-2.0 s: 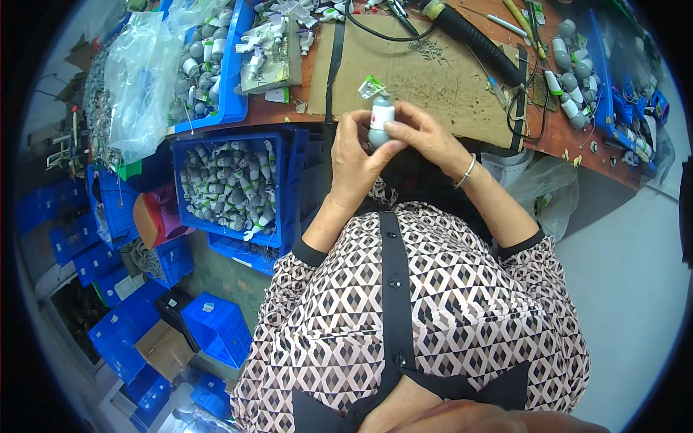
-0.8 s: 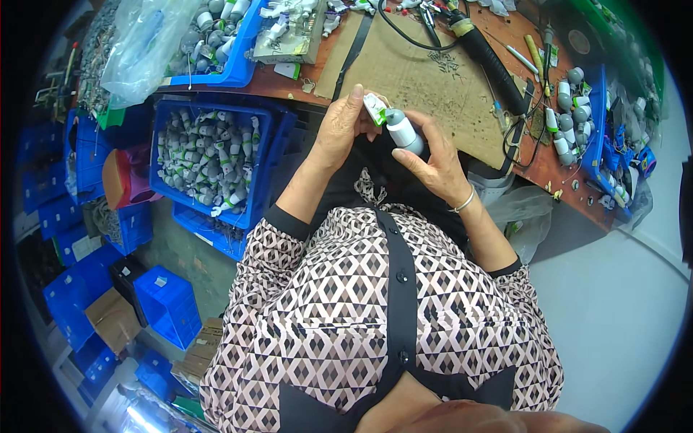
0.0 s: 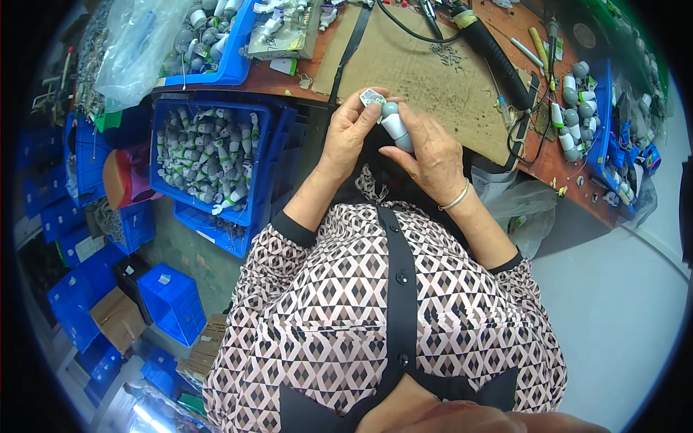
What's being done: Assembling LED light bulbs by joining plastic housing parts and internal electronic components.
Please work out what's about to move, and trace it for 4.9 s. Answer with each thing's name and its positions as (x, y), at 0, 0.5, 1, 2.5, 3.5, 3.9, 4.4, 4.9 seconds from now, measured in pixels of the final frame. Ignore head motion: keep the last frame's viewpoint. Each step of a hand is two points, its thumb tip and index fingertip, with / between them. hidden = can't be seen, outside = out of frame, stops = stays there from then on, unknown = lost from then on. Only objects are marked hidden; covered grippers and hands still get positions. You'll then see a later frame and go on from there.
gray and white bulb-shaped assembly with wire: (394, 126) (391, 116) (391, 121) (372, 92) (324, 129) (329, 139) (341, 149) (344, 143)
left hand: (378, 101)/(387, 92) (367, 92)/(383, 89) (386, 110)/(390, 83) (346, 64)/(367, 66) (305, 129)/(305, 98) (310, 134)/(312, 102) (329, 135)/(335, 113) (317, 135)/(327, 123)
right hand: (387, 153)/(402, 104) (402, 151)/(412, 106) (392, 150)/(405, 124) (382, 114)/(368, 108) (350, 141)/(341, 121) (353, 158)/(340, 142) (351, 185)/(351, 161) (362, 142)/(352, 141)

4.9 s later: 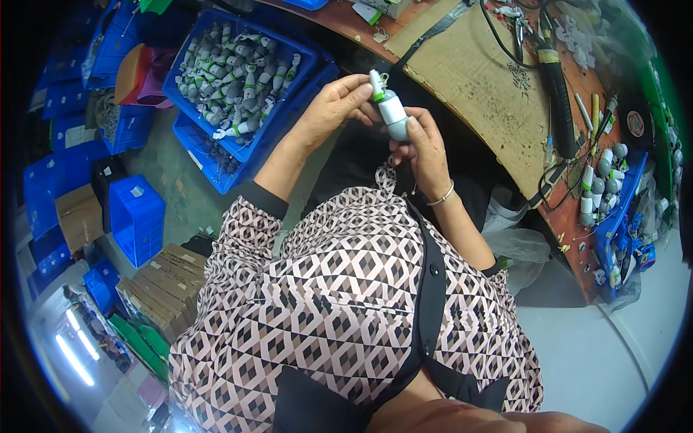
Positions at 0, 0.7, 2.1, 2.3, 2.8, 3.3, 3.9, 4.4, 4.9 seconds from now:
gray and white bulb-shaped assembly with wire: (392, 110) (378, 125) (505, 155) (518, 180) (509, 181) (506, 181) (507, 177) (513, 182) (521, 188)
left hand: (371, 89)/(383, 84) (372, 97)/(387, 92) (518, 128)/(514, 135) (532, 154)/(526, 161) (530, 165)/(526, 166) (531, 171)/(526, 173) (531, 165)/(526, 168) (524, 158)/(529, 151) (522, 166)/(529, 154)
right hand: (411, 117)/(398, 113) (390, 135)/(377, 130) (516, 175)/(498, 157) (525, 200)/(511, 179) (512, 187)/(501, 173) (510, 190)/(497, 175) (510, 191)/(499, 171) (519, 200)/(510, 183) (528, 207)/(522, 193)

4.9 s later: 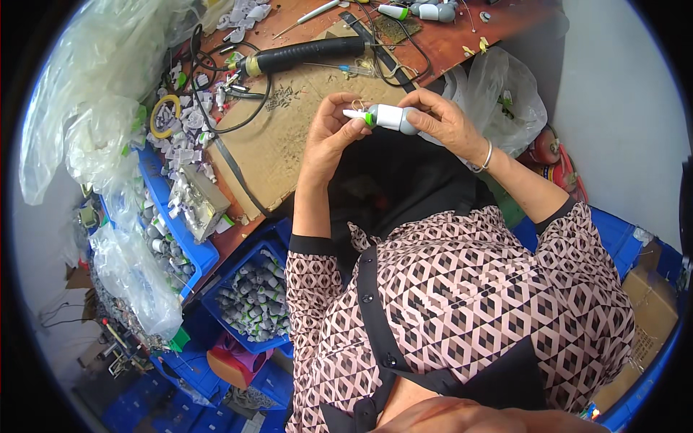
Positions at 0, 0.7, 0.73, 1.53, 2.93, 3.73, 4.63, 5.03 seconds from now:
gray and white bulb-shaped assembly with wire: (390, 117) (326, 151) (325, 153) (340, 202) (305, 205) (274, 212) (289, 195) (294, 197)
white and purple claw-shaped piece: hidden hidden hidden hidden hidden hidden (250, 140) (269, 146)
left hand: (362, 119)/(356, 98) (328, 147)/(304, 127) (325, 149)/(302, 130) (341, 194)/(338, 160) (293, 184)/(297, 177) (255, 199)/(258, 190) (269, 177)/(272, 168) (280, 174)/(281, 170)
right hand: (408, 115)/(400, 110) (345, 175)/(331, 141) (344, 176)/(329, 142) (345, 152)/(331, 156) (297, 129)/(290, 121) (213, 94)/(212, 80) (253, 158)/(247, 148) (274, 168)/(266, 152)

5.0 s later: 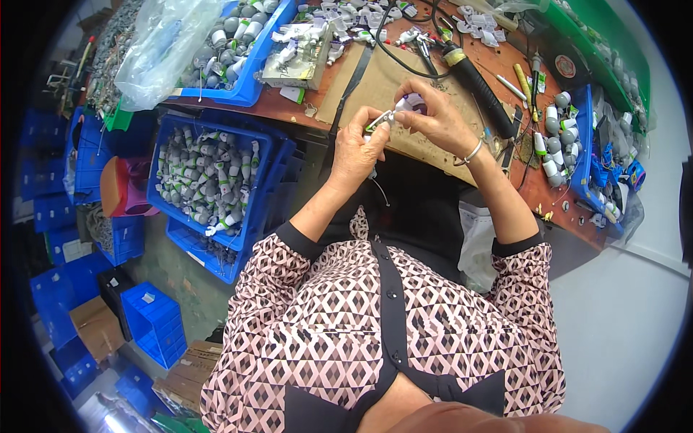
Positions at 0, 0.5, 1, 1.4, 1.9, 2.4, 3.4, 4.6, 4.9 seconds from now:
gray and white bulb-shaped assembly with wire: (371, 146) (371, 143) (389, 124) (384, 122) (382, 113) (380, 123) (394, 141) (399, 164) (403, 166)
white and purple claw-shaped piece: (409, 103) (405, 98) (379, 64) (376, 62) (377, 53) (382, 72) (393, 77) (422, 111) (431, 117)
white housing cover with green band: hidden hidden hidden hidden hidden hidden (445, 136) (415, 146) (413, 148)
left hand: (388, 124)/(387, 123) (387, 123)/(383, 120) (388, 113)/(385, 96) (384, 115)/(382, 94) (381, 107)/(384, 87) (379, 117)/(384, 101) (396, 134)/(395, 109) (409, 166)/(404, 129) (412, 169)/(409, 129)
right hand: (394, 117)/(399, 102) (393, 107)/(398, 97) (396, 137)/(401, 127) (445, 121)/(451, 110) (504, 36)/(504, 32) outside (447, 141)/(452, 134) (415, 146)/(417, 142) (416, 146)/(413, 134)

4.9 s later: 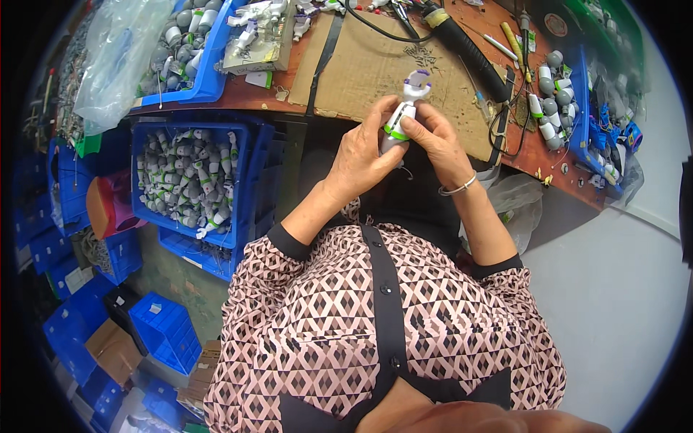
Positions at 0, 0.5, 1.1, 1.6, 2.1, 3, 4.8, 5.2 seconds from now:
gray and white bulb-shaped assembly with wire: (391, 142) (397, 144) (360, 159) (358, 175) (358, 184) (367, 125) (333, 95) (322, 97)
white and purple claw-shaped piece: (417, 86) (437, 100) (405, 146) (403, 159) (394, 173) (400, 72) (366, 45) (351, 46)
white housing cover with green band: (401, 121) (408, 129) (373, 152) (370, 169) (369, 179) (376, 101) hidden hidden
left hand: (401, 144)/(393, 101) (408, 148)/(405, 94) (377, 160)/(380, 138) (376, 174)/(364, 166) (377, 186)/(369, 175) (391, 133)/(377, 92) (338, 82)/(345, 80) (325, 84)/(332, 80)
right hand: (403, 120)/(398, 106) (419, 121)/(402, 109) (399, 143)/(399, 143) (386, 156)/(396, 163) (387, 175)/(389, 168) (398, 97)/(409, 68) (511, 230)/(509, 231) (499, 213)/(506, 213)

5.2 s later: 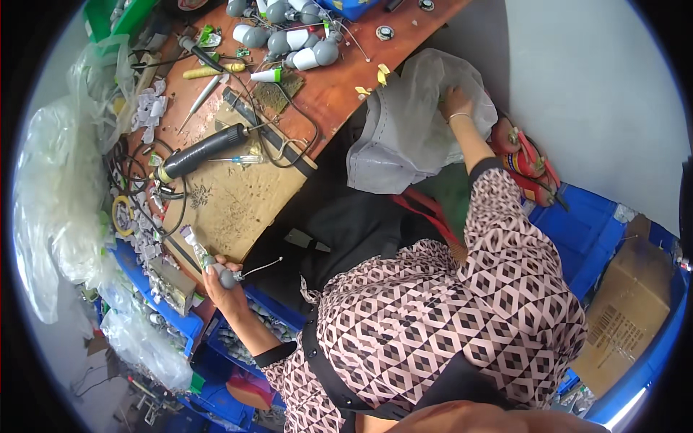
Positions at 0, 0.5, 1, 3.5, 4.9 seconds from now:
gray and white bulb-shaped assembly with wire: (219, 271) (215, 273) (218, 268) (243, 276) (248, 270)
white and purple claw-shaped piece: (188, 234) (184, 234) (188, 232) (198, 251) (203, 247)
white housing cover with green band: hidden hidden hidden (215, 237) (226, 218)
left hand: (209, 268)/(211, 255) (204, 268)/(206, 254) (207, 268)/(206, 253) (239, 279)/(226, 253) (240, 272)/(233, 251)
right hand: (445, 98)/(451, 89) (431, 110)/(434, 105) (425, 104)/(423, 95) (223, 265)/(220, 258) (232, 217)/(226, 204)

